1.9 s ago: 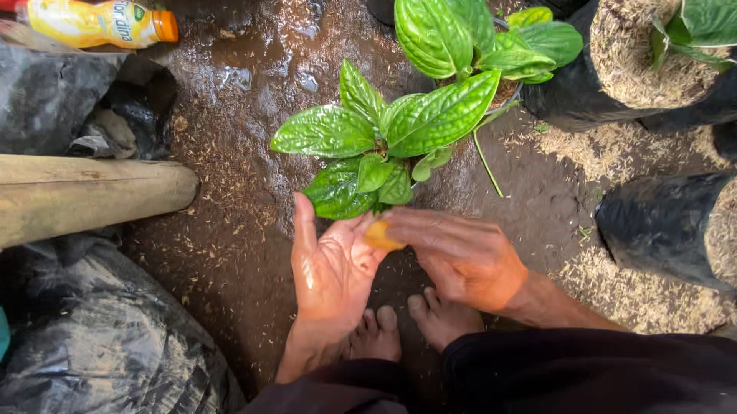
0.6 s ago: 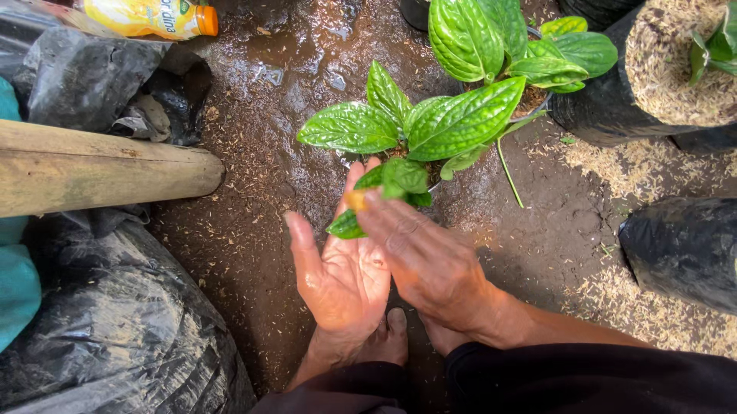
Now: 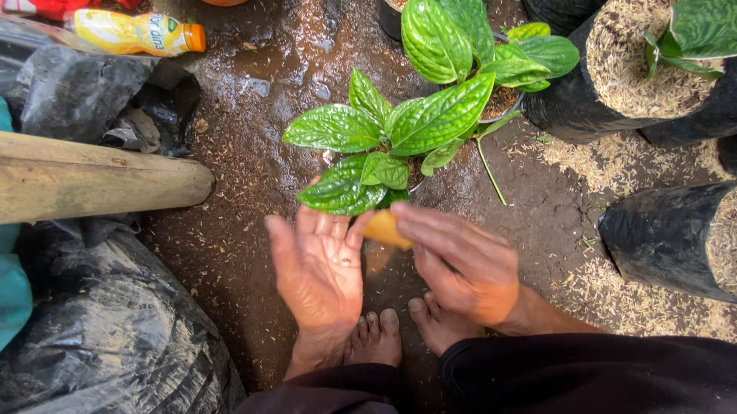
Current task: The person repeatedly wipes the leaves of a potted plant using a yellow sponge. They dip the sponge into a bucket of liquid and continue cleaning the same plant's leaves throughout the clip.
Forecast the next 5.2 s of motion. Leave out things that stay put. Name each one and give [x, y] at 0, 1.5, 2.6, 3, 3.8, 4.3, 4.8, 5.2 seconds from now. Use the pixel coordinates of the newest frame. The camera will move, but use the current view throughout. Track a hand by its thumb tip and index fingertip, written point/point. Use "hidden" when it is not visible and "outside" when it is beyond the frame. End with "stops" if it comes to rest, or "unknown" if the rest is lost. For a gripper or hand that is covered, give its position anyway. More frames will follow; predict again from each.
yellow sponge: [386, 229] [466, 204] [391, 228] [388, 241] [393, 259] [375, 230] [401, 133] [569, 91]
left hand: [265, 222]/[322, 176] [320, 194]/[334, 193] [324, 210]/[388, 181] [321, 206]/[387, 181] [366, 208]/[334, 186] [373, 196]/[369, 179] [372, 207]/[370, 178] [357, 209]/[344, 197]
right hand: [417, 239]/[397, 219] [482, 212]/[475, 194] [445, 260]/[400, 234] [427, 258]/[396, 235] [434, 265]/[412, 247] [400, 245]/[381, 220] [439, 151]/[432, 130] [597, 116]/[609, 90]

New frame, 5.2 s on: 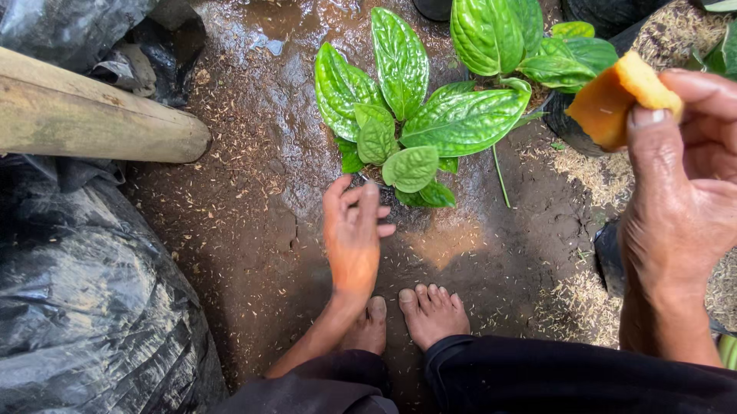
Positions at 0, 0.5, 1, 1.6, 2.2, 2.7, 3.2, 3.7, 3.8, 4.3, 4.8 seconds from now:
yellow sponge: [620, 101] [596, 125] [488, 123] [392, 141] [425, 266] [358, 175] [439, 243] [429, 165] [430, 169] [431, 187] [433, 205]
small potted plant with glossy green leaves: [398, 132] [386, 124] [378, 125] stops
left hand: [367, 196]/[352, 183] [327, 111]/[334, 101] [385, 184]/[404, 190] [384, 202]/[390, 165] [327, 188]/[382, 162] [312, 193]/[376, 162] [310, 199]/[366, 176] [383, 196]/[388, 186] [379, 199]/[378, 186] [376, 202]/[383, 177] [351, 192]/[373, 178]
right hand: [645, 131]/[660, 106] [620, 131]/[645, 118] [500, 138]/[520, 84] [420, 154]/[407, 121] [469, 272]/[428, 247] [410, 215]/[359, 173] [485, 257]/[444, 223] [449, 177]/[424, 144] [441, 183]/[421, 150] [421, 219]/[387, 178] [462, 211]/[444, 185]

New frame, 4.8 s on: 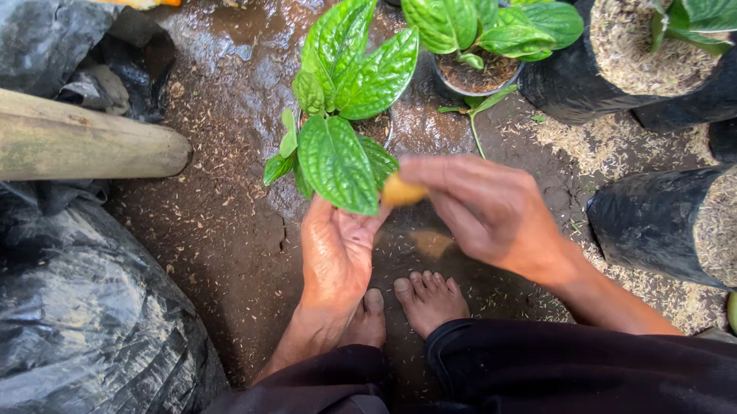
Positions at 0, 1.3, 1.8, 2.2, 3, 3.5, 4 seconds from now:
yellow sponge: [403, 190] [467, 162] [481, 121] [317, 132] [419, 176] hidden hidden
small potted plant with glossy green leaves: [340, 117] [320, 128] [320, 110] stops
left hand: [326, 185]/[348, 169] [292, 153]/[299, 141] [327, 226]/[358, 214] [278, 147]/[330, 123] [286, 172]/[341, 151] outside outside
right hand: [434, 193]/[411, 168] [479, 170]/[467, 146] [503, 133]/[503, 93] [359, 148]/[318, 115] [472, 196]/[441, 170] [368, 169]/[361, 161] outside

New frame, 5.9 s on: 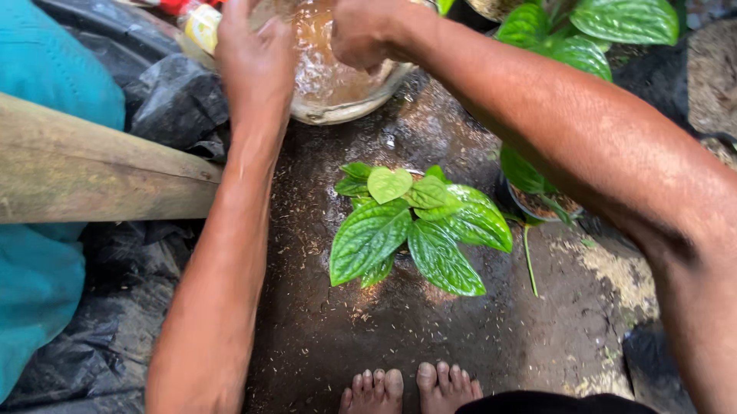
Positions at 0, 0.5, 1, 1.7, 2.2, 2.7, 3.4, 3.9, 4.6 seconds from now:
yellow sponge: hidden hidden hidden [393, 298] [485, 377] [435, 340] [426, 313] [559, 325] [457, 294]
dirty white bucket: [332, 55] [330, 182] stops
left hand: [273, 25]/outside [256, 183]/[284, 203] [385, 300]/[434, 291] [357, 301]/[422, 269] [409, 300]/[415, 268] [381, 296]/[418, 276] [351, 296]/[444, 267] [447, 304]/[460, 282] [435, 285]/[435, 261]

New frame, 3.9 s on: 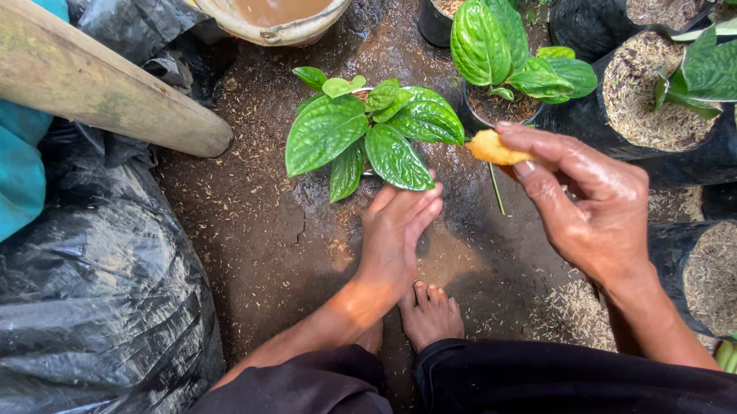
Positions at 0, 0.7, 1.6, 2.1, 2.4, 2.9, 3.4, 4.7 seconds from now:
yellow sponge: [497, 148] [413, 159] [426, 198] [433, 219] [401, 125] [442, 173] hidden [520, 145]
left hand: [408, 185]/[421, 172] [396, 172]/[396, 154] [346, 168]/[388, 151] [384, 164]/[390, 142] [383, 165]/[393, 145] [390, 169]/[395, 146] [330, 159]/[394, 138] [274, 162]/[273, 144]
right hand: [520, 167]/[511, 138] [441, 180]/[412, 149] [413, 185]/[394, 157] [479, 224]/[439, 205] [430, 149]/[411, 115] [459, 191]/[445, 162] [431, 219]/[398, 186] [532, 153]/[524, 129]

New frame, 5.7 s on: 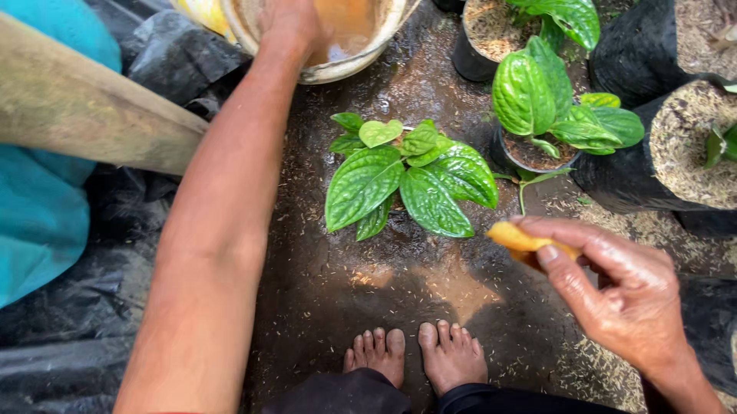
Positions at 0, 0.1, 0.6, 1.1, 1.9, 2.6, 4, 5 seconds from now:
yellow sponge: [525, 243] [533, 252] [574, 189] [368, 189] [389, 194] [368, 201] [353, 152] [338, 160]
left hand: [311, 15]/[307, 5] [311, 31]/[307, 19] [303, 133]/[314, 162] [349, 221]/[368, 200] [286, 204]/[370, 178] [262, 215]/[360, 186] [313, 123]/[381, 153] [280, 133]/[338, 142]
right hand: [545, 250]/[535, 223] [552, 259]/[541, 233] [581, 211]/[606, 156] [399, 215]/[385, 179] [421, 222]/[403, 188] [396, 233]/[379, 196] [368, 158]/[354, 145] [378, 170]/[344, 151]

